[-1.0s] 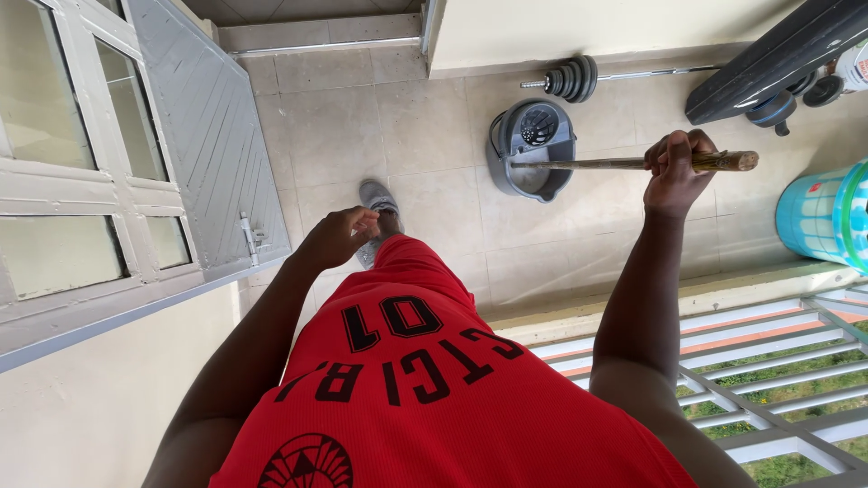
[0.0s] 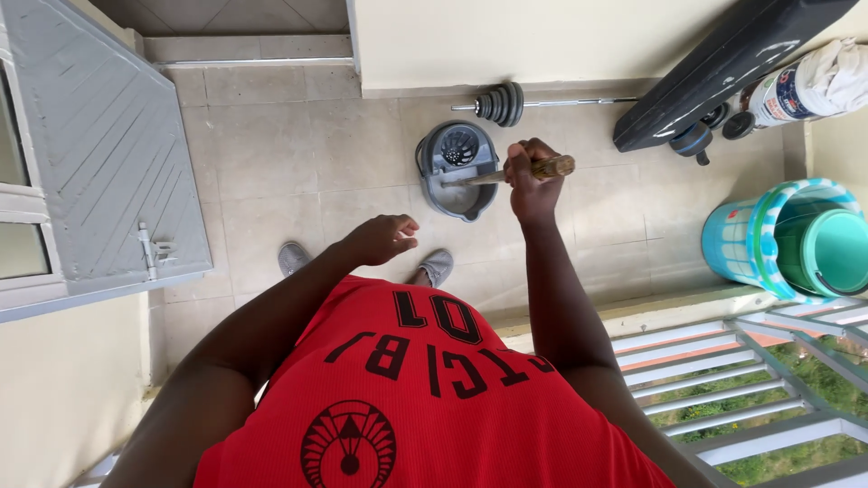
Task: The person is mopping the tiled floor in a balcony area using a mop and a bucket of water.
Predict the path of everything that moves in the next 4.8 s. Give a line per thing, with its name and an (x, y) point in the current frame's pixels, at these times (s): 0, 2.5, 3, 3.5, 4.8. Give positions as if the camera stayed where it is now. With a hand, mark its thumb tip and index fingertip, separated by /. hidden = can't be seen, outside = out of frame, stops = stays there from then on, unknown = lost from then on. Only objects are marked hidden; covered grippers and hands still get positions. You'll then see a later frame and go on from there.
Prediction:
string mop with wooden handle: (495, 176) (644, 109) (688, 75) (789, 109) (757, 97)
left hand: (415, 244)/(413, 228) (635, 124)/(628, 116) (657, 107)/(652, 102) (746, 144)/(718, 140) (728, 118)/(702, 119)

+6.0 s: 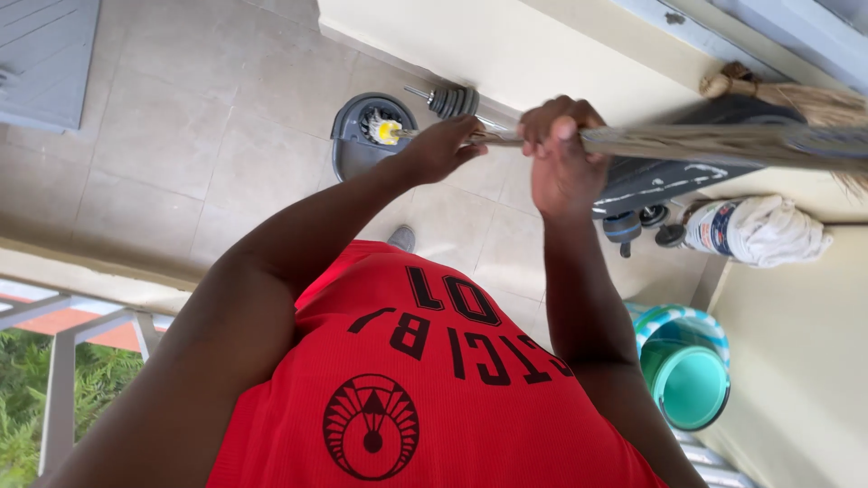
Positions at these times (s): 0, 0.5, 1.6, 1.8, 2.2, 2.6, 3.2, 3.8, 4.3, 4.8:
string mop with wooden handle: (491, 137) (459, 169) (129, 212) (129, 234) (177, 243) (74, 245) (151, 256) (100, 245) (40, 224) (162, 255)
left hand: (485, 152)/(477, 138) (456, 168)/(453, 155) (193, 202)/(188, 195) (200, 222)/(191, 222) (258, 240)/(258, 236) (168, 238)/(167, 231) (266, 254)/(261, 253) (216, 238)/(217, 230) (147, 218)/(137, 213) (263, 266)/(267, 258)
right hand: (564, 125)/(557, 146) (491, 183)/(504, 193) (176, 235)/(216, 235) (150, 269)/(141, 246) (280, 251)/(296, 248) (173, 264)/(168, 242) (259, 263)/(239, 239) (196, 245)/(175, 225) (152, 225)/(114, 217) (274, 279)/(281, 261)

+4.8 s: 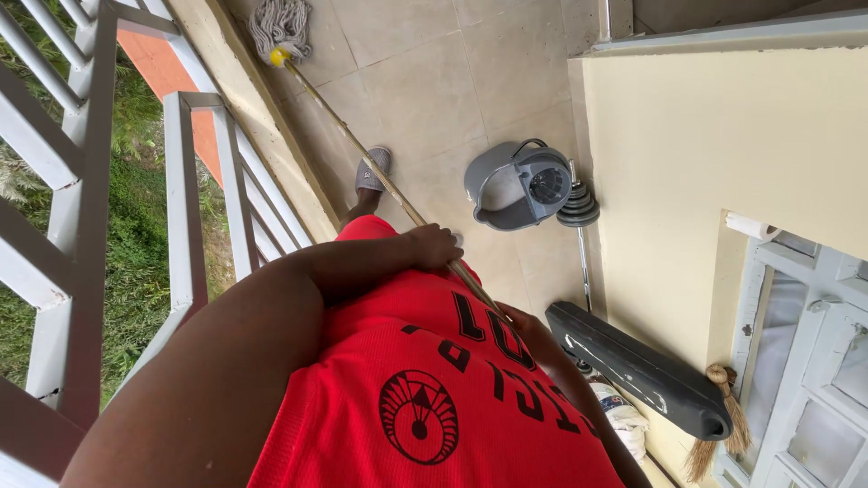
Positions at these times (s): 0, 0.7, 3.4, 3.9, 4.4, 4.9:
string mop with wooden handle: (387, 183) (338, 100) (450, 193) (446, 199) (478, 211) (470, 182)
grey metal door with glass panes: hidden hidden outside outside (666, 16) (666, 16)
left hand: (449, 268)/(450, 259) (408, 178)/(390, 164) outside unknown
right hand: (489, 326)/(486, 302) (435, 242)/(430, 203) (509, 341)/(510, 311) (491, 339)/(483, 327) (530, 341)/(518, 320) (533, 326)/(533, 296)

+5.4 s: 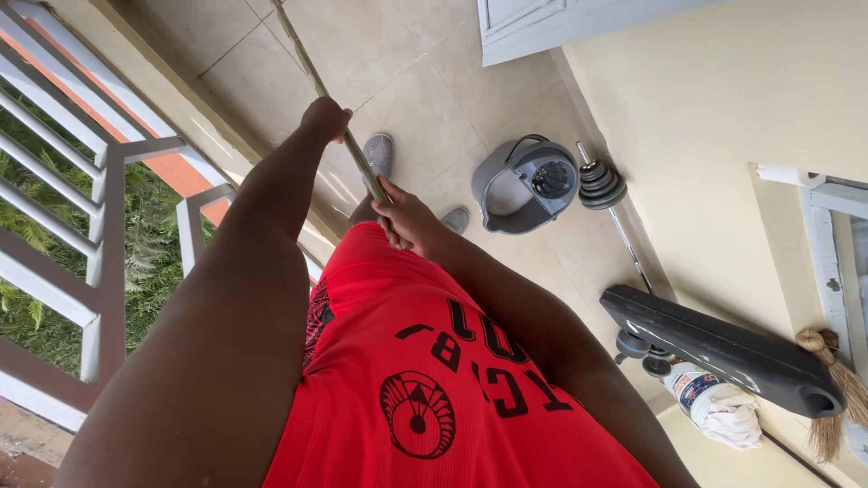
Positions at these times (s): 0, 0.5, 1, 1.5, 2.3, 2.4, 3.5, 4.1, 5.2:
string mop with wooden handle: (315, 81) (390, 142) (315, 88) (454, 157) (399, 73) (415, 99) (446, 102) outside outside
left hand: (351, 110)/(340, 133) (445, 232)/(449, 227) (357, 150)/(349, 143) (502, 234)/(518, 227) (446, 184)/(455, 158) (455, 199)/(457, 191) (476, 200)/(469, 198) (407, 33)/(409, 4) (420, 75)/(420, 54)
right hand: (373, 201)/(374, 174) (483, 311)/(493, 269) (406, 226)/(405, 185) (557, 326)/(561, 290) (514, 246)/(512, 221) (527, 269)/(525, 246) (527, 297)/(537, 267) (440, 97)/(447, 79) (473, 150)/(464, 147)

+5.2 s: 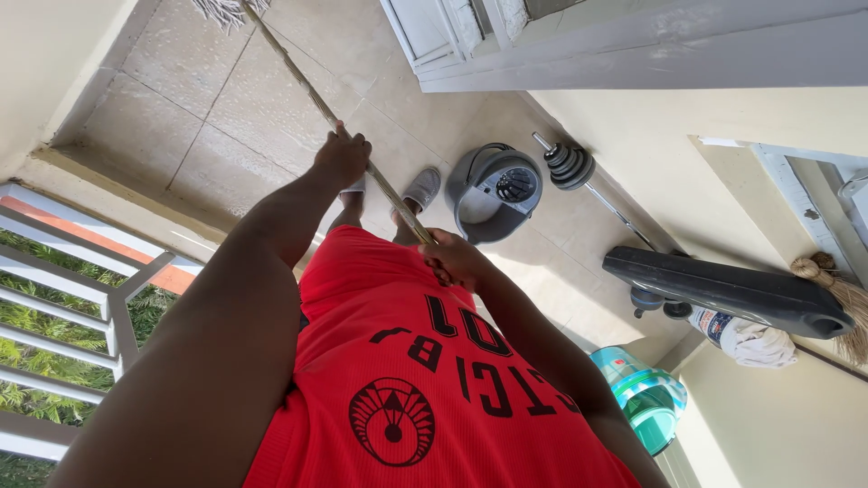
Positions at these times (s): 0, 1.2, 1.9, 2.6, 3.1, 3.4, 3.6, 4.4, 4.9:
string mop with wooden handle: (323, 107) (351, 45) (404, 135) (386, 106) (411, 212) (353, 145) (340, 112) (392, 158) (368, 84)
left hand: (364, 165)/(359, 145) (376, 123)/(378, 93) (443, 248)/(452, 233) (425, 226)/(430, 211) (456, 315)/(455, 301) (419, 240)/(419, 227) (403, 208)/(407, 201) (443, 276)/(447, 271) (410, 158)/(411, 131)
right hand: (422, 250)/(416, 239) (393, 182)/(389, 162) (463, 305)/(470, 277) (446, 284)/(444, 267) (491, 379)/(495, 345) (459, 301)/(452, 281) (444, 285)/(437, 256) (480, 347)/(486, 329) (439, 224)/(442, 191)

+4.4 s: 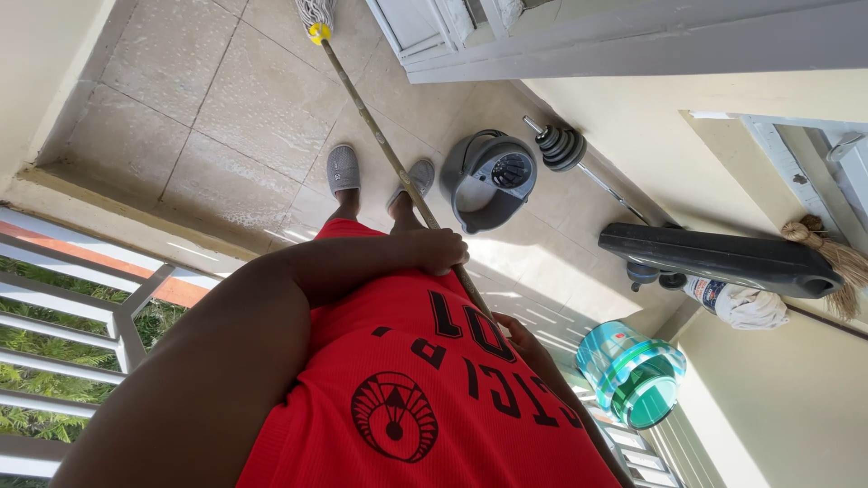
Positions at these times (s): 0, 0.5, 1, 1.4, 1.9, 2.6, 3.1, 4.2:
string mop with wooden handle: (389, 156) (360, 83) (375, 91) (358, 76) (372, 94) (422, 201) (370, 127) (422, 239)
left hand: (448, 269)/(451, 264) (405, 155)/(405, 127) (417, 182)/(413, 160) (395, 151)/(396, 126) (415, 200)/(428, 183) (475, 308)/(470, 294) (401, 187)/(398, 174) (459, 285)/(458, 273)
right hand: (489, 336)/(493, 318) (441, 218)/(442, 186) (441, 244)/(445, 212) (419, 211)/(421, 182) (431, 254)/(434, 229) (508, 378)/(515, 332) (425, 265)/(427, 236) (502, 367)/(499, 333)

